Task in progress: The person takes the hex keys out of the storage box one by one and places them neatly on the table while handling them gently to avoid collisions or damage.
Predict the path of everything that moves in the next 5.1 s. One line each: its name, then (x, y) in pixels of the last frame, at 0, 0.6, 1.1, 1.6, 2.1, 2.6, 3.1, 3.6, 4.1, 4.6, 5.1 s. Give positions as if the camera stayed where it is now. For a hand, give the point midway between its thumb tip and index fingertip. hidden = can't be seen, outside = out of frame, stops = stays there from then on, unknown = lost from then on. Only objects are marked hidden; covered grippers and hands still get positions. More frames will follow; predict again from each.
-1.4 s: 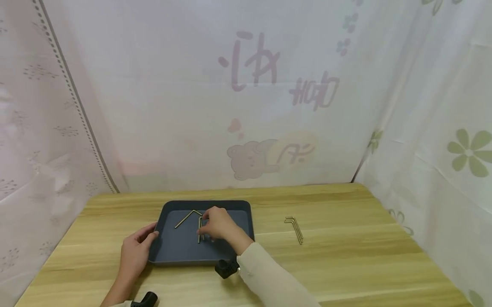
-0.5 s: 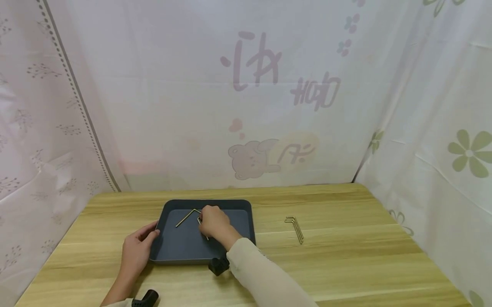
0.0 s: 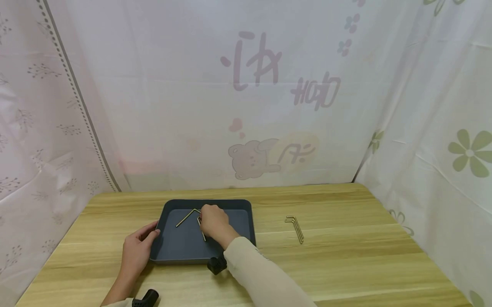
brass L-shaped hex key: hidden hidden (214, 234) (222, 233) (229, 228) (254, 221) (271, 215) (287, 212) (303, 213) (301, 220) (300, 223)
right hand: (211, 225) (209, 227) (220, 229) (226, 226) (235, 222) (260, 216) (279, 210) (293, 207) (308, 211) (310, 217) (311, 220)

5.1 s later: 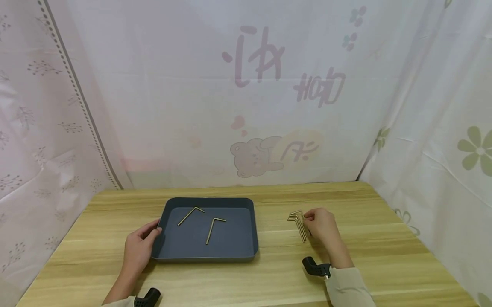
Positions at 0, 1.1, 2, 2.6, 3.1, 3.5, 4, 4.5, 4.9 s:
right hand: (314, 220) (310, 223) (307, 218) (282, 218) (244, 226) (229, 237) (223, 226) (224, 219) (223, 220)

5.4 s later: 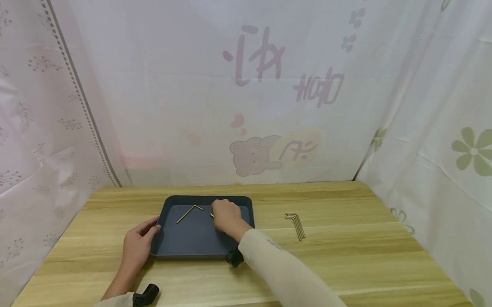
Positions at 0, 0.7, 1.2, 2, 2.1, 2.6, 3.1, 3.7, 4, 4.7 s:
brass L-shaped hex key: (213, 216) (230, 217) (265, 218) (292, 211) (295, 210) (303, 213) (303, 217) (301, 222) stops
right hand: (225, 219) (238, 216) (270, 212) (298, 207) (301, 207) (310, 210) (310, 214) (310, 216) stops

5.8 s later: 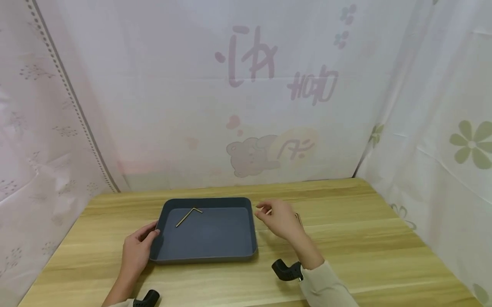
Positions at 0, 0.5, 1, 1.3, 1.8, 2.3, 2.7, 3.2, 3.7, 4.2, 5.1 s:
brass L-shaped hex key: (188, 214) (188, 214) (188, 214) (188, 214) (184, 218) (182, 220) (182, 221) (182, 220) (185, 219) (194, 224) (198, 220)
right hand: (263, 211) (226, 216) (215, 218) (205, 220) (192, 217) (190, 223) (187, 220) (191, 223) (193, 226) (200, 219) (208, 221)

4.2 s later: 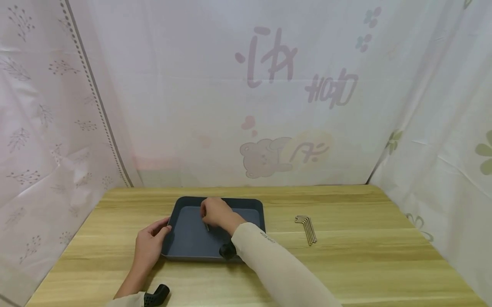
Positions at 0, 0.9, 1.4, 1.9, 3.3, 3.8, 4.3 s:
brass L-shaped hex key: (205, 223) (209, 219) (207, 220) (202, 224) (241, 221) (270, 216) (287, 211)
right hand: (211, 218) (219, 220) (218, 222) (215, 226) (250, 227) (277, 221) (294, 214)

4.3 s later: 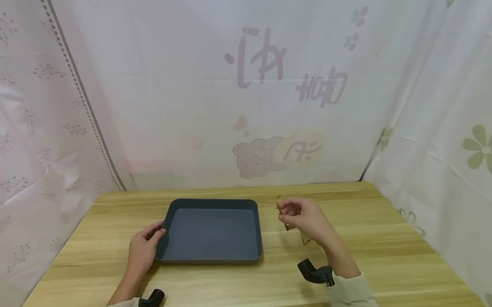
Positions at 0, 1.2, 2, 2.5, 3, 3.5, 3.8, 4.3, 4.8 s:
brass L-shaped hex key: (281, 211) (302, 212) (312, 216) (311, 219) (309, 222) stops
right hand: (287, 213) (308, 210) (319, 214) (319, 215) (320, 219) stops

